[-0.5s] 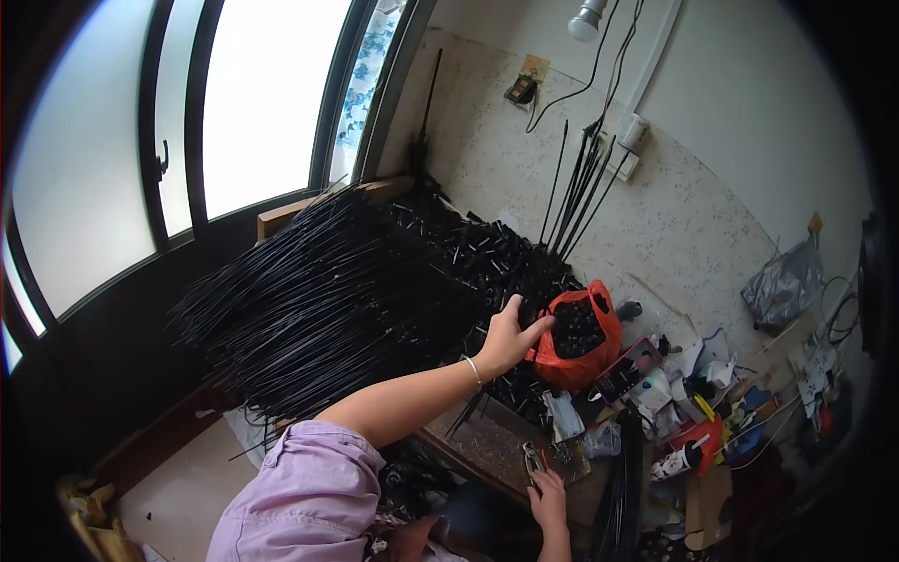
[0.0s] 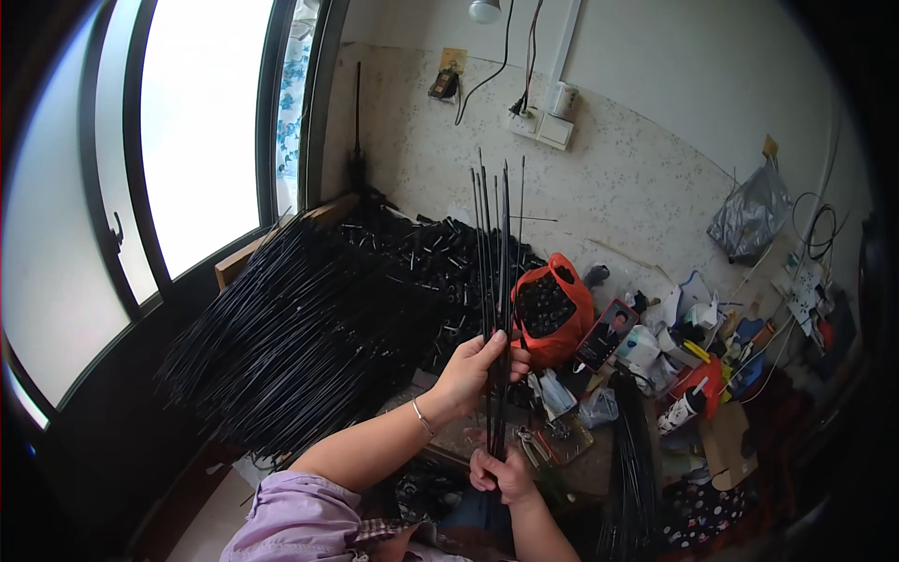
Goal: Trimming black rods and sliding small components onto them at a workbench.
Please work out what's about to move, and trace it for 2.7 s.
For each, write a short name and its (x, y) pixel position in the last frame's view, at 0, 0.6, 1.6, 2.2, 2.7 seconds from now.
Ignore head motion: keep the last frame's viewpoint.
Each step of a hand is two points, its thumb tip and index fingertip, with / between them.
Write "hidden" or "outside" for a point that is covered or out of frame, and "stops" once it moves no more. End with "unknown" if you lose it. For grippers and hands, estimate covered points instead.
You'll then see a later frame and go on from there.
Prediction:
bundle of thin black rods: (497, 326) (543, 317) (520, 339) (506, 332) (495, 419)
left hand: (504, 335)/(520, 342) (433, 242)/(435, 266) (529, 379)/(533, 378) (517, 387)/(527, 379) (473, 476)/(486, 469)
right hand: (481, 453)/(468, 438) (529, 426)/(521, 415) (481, 454)/(486, 440) (458, 469)/(458, 448) (541, 369)/(507, 378)

